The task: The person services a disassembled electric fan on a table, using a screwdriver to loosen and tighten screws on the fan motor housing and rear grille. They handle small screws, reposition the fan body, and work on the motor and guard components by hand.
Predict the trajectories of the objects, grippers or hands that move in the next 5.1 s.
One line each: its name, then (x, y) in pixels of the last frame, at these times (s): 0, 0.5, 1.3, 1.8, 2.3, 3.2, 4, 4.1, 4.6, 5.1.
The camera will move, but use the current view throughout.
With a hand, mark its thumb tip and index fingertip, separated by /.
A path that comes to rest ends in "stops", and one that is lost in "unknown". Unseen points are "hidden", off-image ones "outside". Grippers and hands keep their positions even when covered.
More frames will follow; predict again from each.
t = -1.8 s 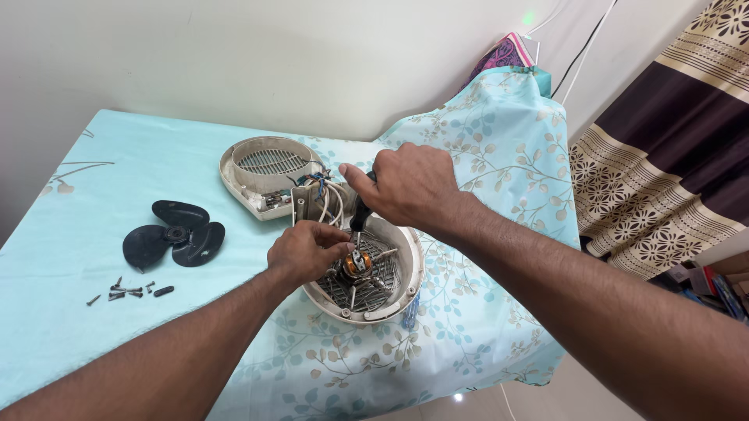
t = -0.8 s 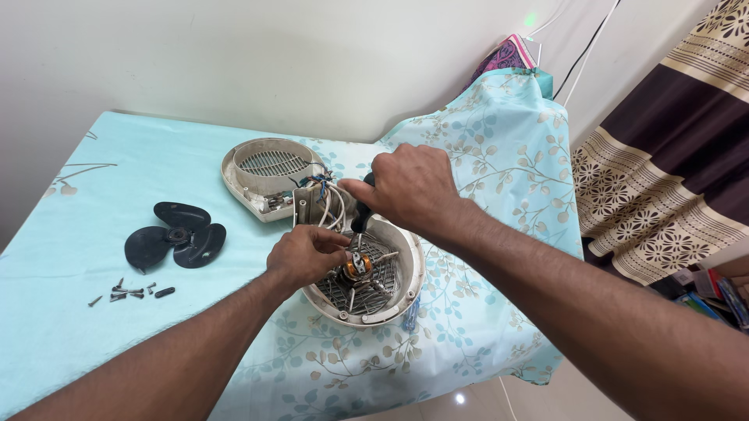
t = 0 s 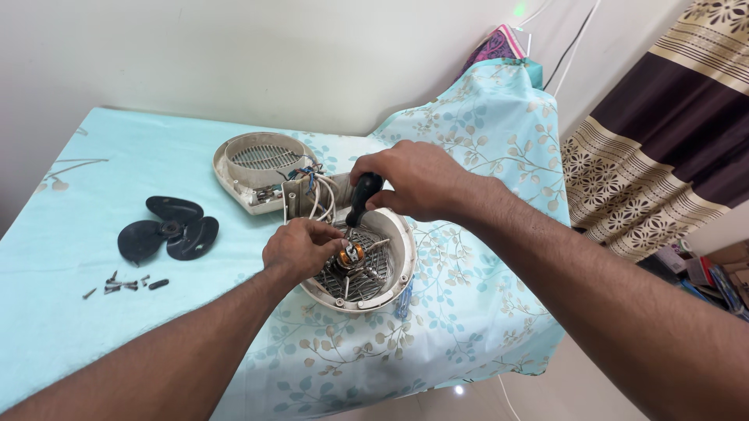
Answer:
left hand: (345, 246)/(339, 240) (344, 248)/(339, 237) (338, 250)/(334, 238) (331, 253)/(333, 237) (341, 247)/(334, 240) (334, 256)/(331, 245) (292, 246)/(295, 216) stops
right hand: (370, 206)/(359, 187) (336, 189)/(376, 184) (364, 193)/(352, 173) (339, 186)/(379, 182) (338, 179)/(382, 183) (338, 191)/(370, 177) (342, 184)/(378, 176) (343, 181)/(380, 176) (350, 184)/(367, 174) (341, 200)/(365, 174)

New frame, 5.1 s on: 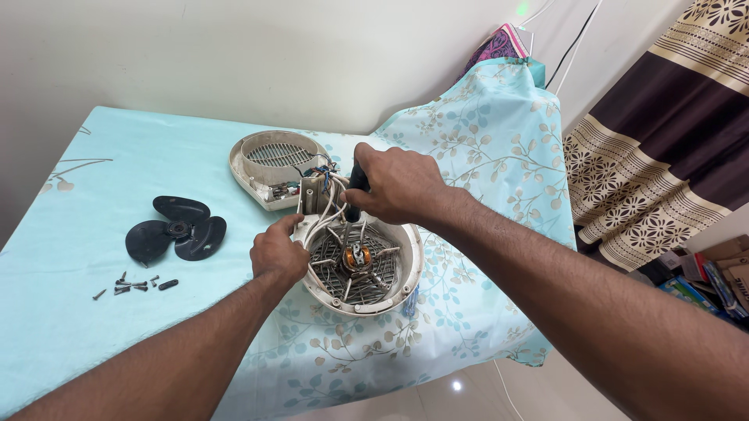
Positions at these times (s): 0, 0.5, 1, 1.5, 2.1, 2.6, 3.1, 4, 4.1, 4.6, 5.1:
black-handled screwdriver: (353, 206) (354, 205) (360, 207) (356, 207) (361, 207) (363, 208) (371, 205) (403, 179) (404, 180) (427, 191) (459, 210)
left hand: (298, 246)/(299, 218) (297, 246)/(299, 217) (295, 246)/(298, 218) (295, 248)/(297, 218) (298, 244)/(300, 216) (311, 242)/(299, 212) (316, 227)/(319, 217) (374, 167)/(385, 186) (375, 169)/(386, 185) (396, 180)/(397, 184) (427, 218)/(419, 205)
right hand: (347, 199)/(370, 173) (347, 198)/(377, 176) (354, 193)/(373, 177) (343, 190)/(378, 180) (352, 187)/(381, 179) (355, 187)/(380, 179) (361, 182)/(389, 175) (411, 167)/(428, 168) (411, 177)/(427, 173) (414, 218)/(427, 213) (440, 236)/(442, 232)

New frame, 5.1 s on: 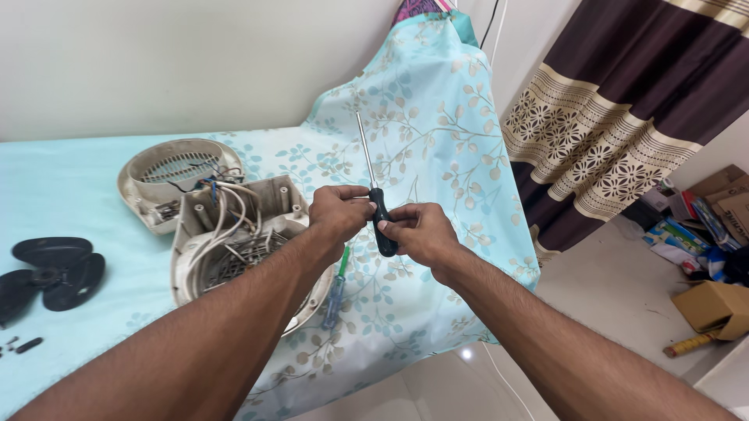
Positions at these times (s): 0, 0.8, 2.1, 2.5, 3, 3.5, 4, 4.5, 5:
black-handled screwdriver: (378, 201) (382, 233) (382, 250) stops
white fan housing with motor: (242, 251) (242, 251) (242, 251) (242, 251) (258, 259) (262, 261) (265, 261) stops
left hand: (371, 208)/(363, 194) (370, 250)/(363, 243) (359, 224)/(361, 217) (310, 210)/(311, 201) (290, 290)/(270, 243) (284, 305)/(274, 259) (277, 309)/(271, 264) stops
right hand: (382, 226)/(388, 221) (380, 257)/(383, 256) (367, 223)/(368, 222) (328, 214)/(330, 207) (330, 269)/(327, 250) (334, 277)/(329, 254) (330, 281)/(324, 259) (331, 282)/(324, 262) (333, 281)/(325, 265)

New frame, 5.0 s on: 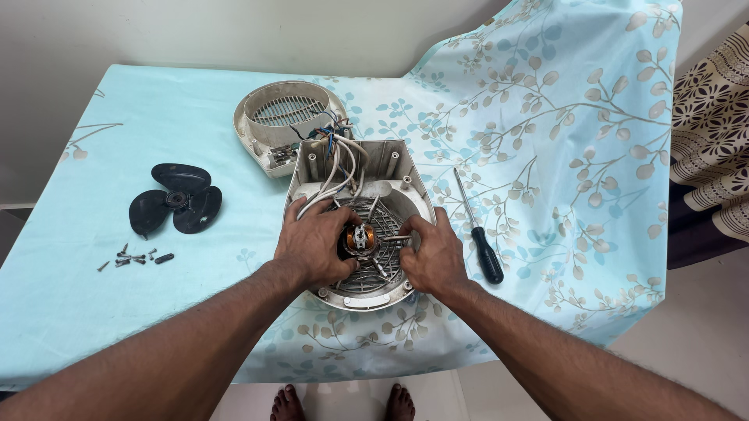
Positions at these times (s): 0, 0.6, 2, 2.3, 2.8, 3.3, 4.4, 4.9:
left hand: (351, 270)/(353, 225) (350, 266)/(353, 220) (346, 267)/(355, 218) (347, 266)/(356, 214) (348, 263)/(355, 206) (370, 208)/(363, 182) (351, 161)/(348, 153) (341, 160)/(337, 150)
right hand: (411, 252)/(404, 234) (409, 251)/(402, 225) (406, 253)/(401, 235) (408, 253)/(401, 234) (408, 250)/(399, 225) (415, 210)/(424, 177) (390, 165)/(402, 147) (377, 156)/(385, 140)

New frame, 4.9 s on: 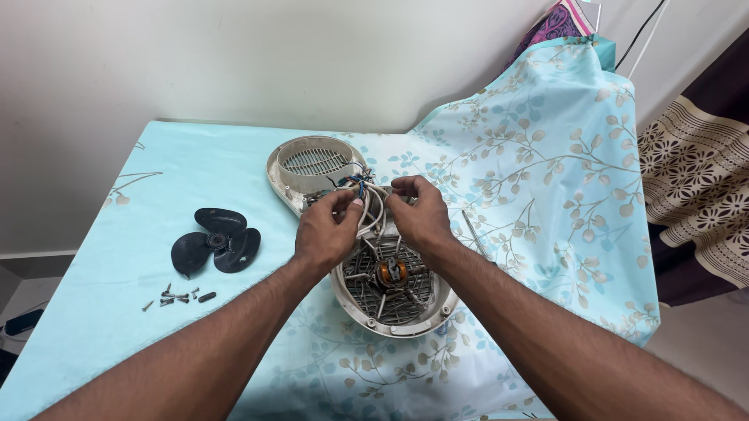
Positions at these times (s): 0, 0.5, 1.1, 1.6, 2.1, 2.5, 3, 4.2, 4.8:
left hand: (359, 202)/(352, 194) (312, 227)/(312, 226) (235, 296)/(238, 287) (209, 317)/(212, 307) (213, 316)/(215, 309) (215, 313)/(218, 309) (225, 280)/(223, 278) (348, 222)/(343, 220) (383, 242)/(380, 231)
right hand: (392, 198)/(396, 185) (340, 207)/(343, 198) (267, 270)/(273, 264) (242, 303)/(246, 295) (240, 307)/(241, 299) (238, 306)/(241, 299) (245, 275)/(249, 269) (359, 213)/(364, 220) (400, 232)/(404, 232)

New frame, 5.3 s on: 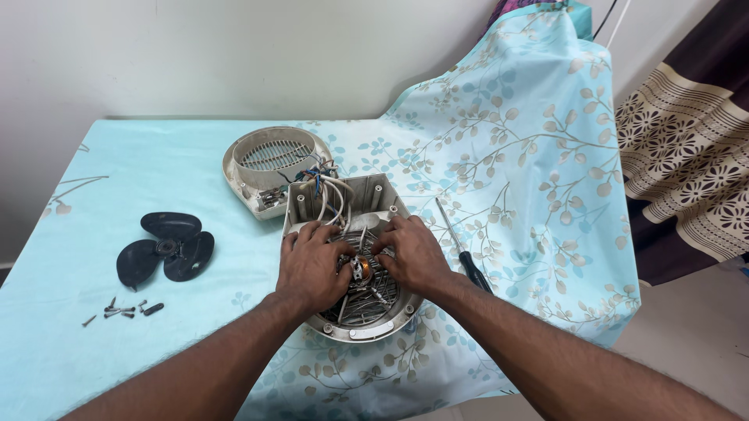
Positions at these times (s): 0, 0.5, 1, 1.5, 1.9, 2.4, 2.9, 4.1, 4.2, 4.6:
left hand: (346, 270)/(349, 256) (357, 288)/(349, 258) (362, 287)/(354, 257) (363, 287)/(356, 257) (362, 286)/(356, 256) (364, 286)/(357, 256) (360, 287)/(354, 256) (359, 215)/(353, 210) (359, 203)/(354, 201) (371, 196)/(369, 196)
right hand: (382, 262)/(378, 255) (389, 271)/(385, 262) (388, 266)/(386, 262) (390, 272)/(385, 266) (388, 267)/(386, 259) (391, 271)/(384, 263) (388, 276)/(383, 266) (398, 201)/(399, 195) (399, 197)/(402, 191) (409, 193)/(412, 189)

